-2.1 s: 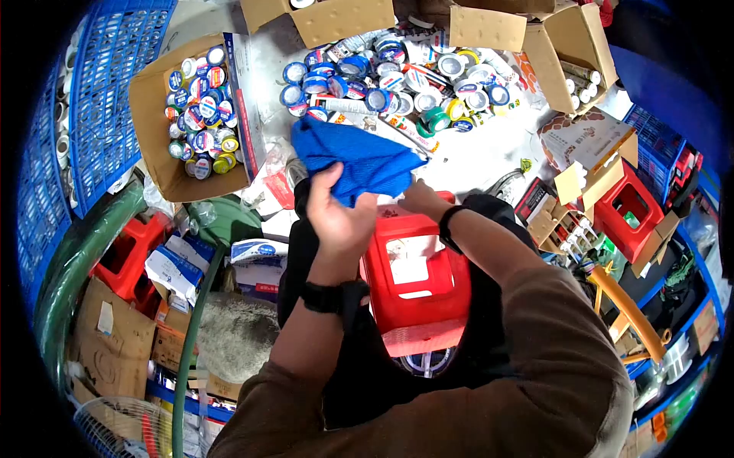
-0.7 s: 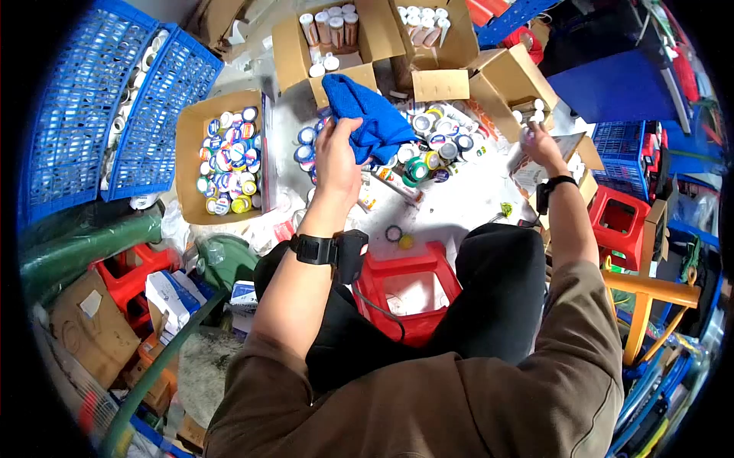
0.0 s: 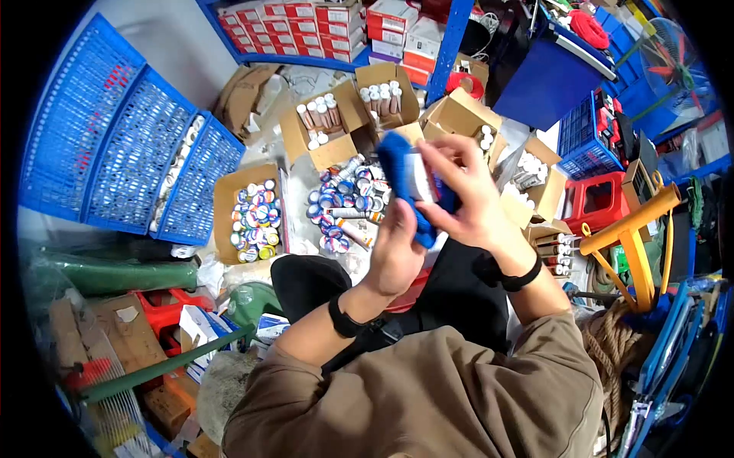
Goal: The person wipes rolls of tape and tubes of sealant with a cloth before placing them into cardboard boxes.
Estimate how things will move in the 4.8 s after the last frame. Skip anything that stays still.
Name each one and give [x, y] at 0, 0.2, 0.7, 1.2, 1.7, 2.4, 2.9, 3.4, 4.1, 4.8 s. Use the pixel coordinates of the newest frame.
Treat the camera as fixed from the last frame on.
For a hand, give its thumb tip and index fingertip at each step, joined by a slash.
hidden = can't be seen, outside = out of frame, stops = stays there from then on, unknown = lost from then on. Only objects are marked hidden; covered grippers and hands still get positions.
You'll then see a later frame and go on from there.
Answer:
blue cloth: [401, 177] [399, 194] [448, 262] [437, 254] [424, 218] [429, 233] [371, 210] [259, 161] [271, 177] [295, 170]
white tape roll: [420, 177] [422, 225] [475, 253] [454, 284] [443, 243] [451, 238] [393, 174] hidden hidden hidden
left hand: [395, 192]/[415, 163] [377, 200]/[410, 172] [422, 265]/[439, 230] [417, 266]/[428, 226] [416, 235]/[417, 193] [422, 236]/[424, 205] [359, 206]/[352, 177] [251, 172]/[242, 161] [264, 174]/[255, 165] [293, 176]/[288, 166]
right hand: [427, 201]/[426, 142] [434, 246]/[414, 204] [457, 277]/[502, 234] [441, 300]/[476, 261] [444, 264]/[469, 222] [438, 259]/[458, 213] [383, 193]/[408, 155] [280, 198]/[288, 181] [379, 260]/[391, 246] [385, 250]/[395, 245]

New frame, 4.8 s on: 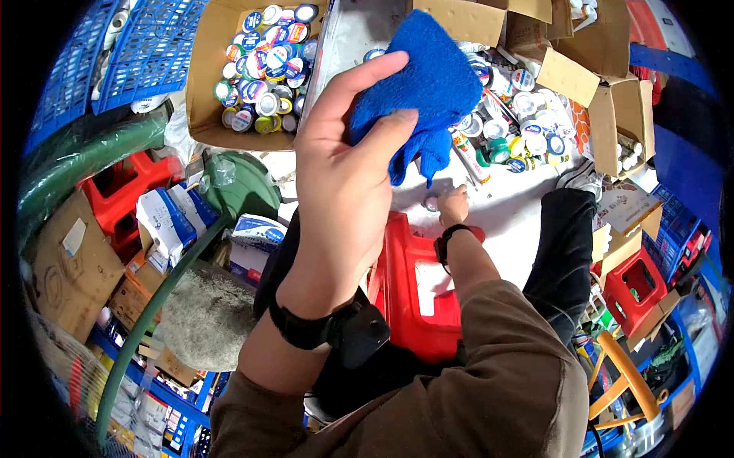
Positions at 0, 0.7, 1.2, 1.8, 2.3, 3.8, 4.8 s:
blue cloth: [422, 92] [485, 85] [629, 137] [605, 166] [448, 52] [497, 106] [610, 156]
green tape roll: [432, 203] hidden hidden [626, 160] [501, 89] hidden hidden
yellow-green striped tape roll: [449, 219] [449, 219] hidden hidden hidden [454, 197] hidden
left hand: [405, 114]/[399, 60] [468, 103]/[461, 65] [607, 186]/[614, 137] [593, 161]/[603, 141] [468, 76]/[457, 47] [493, 109]/[488, 74] [598, 164]/[608, 107]
right hand: [445, 189]/[459, 187] [428, 190]/[436, 180] [608, 172]/[602, 111] [591, 187]/[662, 173] [471, 101]/[494, 62] [443, 196]/[464, 198] [547, 178]/[576, 121]

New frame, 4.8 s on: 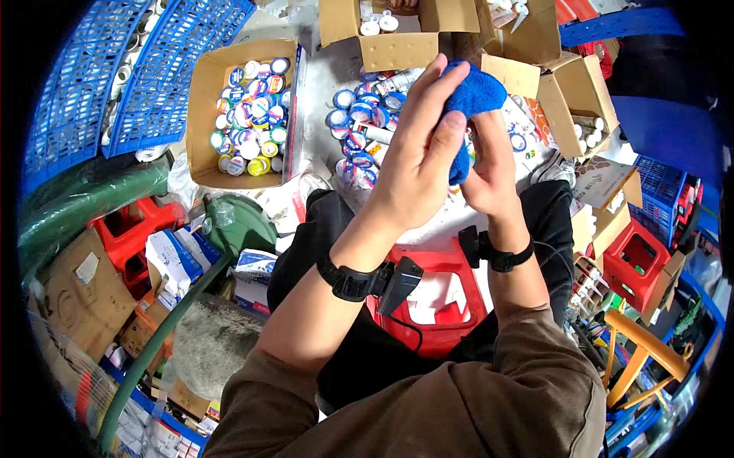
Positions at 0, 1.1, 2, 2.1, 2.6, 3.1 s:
blue cloth: [473, 105] [474, 80] [316, 120] [307, 112] [241, 120] [221, 123]
yellow-green striped tape roll: hidden [488, 121] [337, 89] [345, 66] hidden hidden
left hand: [457, 113]/[464, 73] [431, 100]/[431, 56] [271, 82]/[300, 75] [267, 89]/[292, 84] [219, 114]/[225, 102] [231, 124]/[209, 120]
right hand: [447, 145]/[456, 96] [477, 155]/[502, 82] [337, 107]/[343, 53] [345, 78]/[348, 48] [259, 159]/[264, 141] [379, 172]/[397, 160]

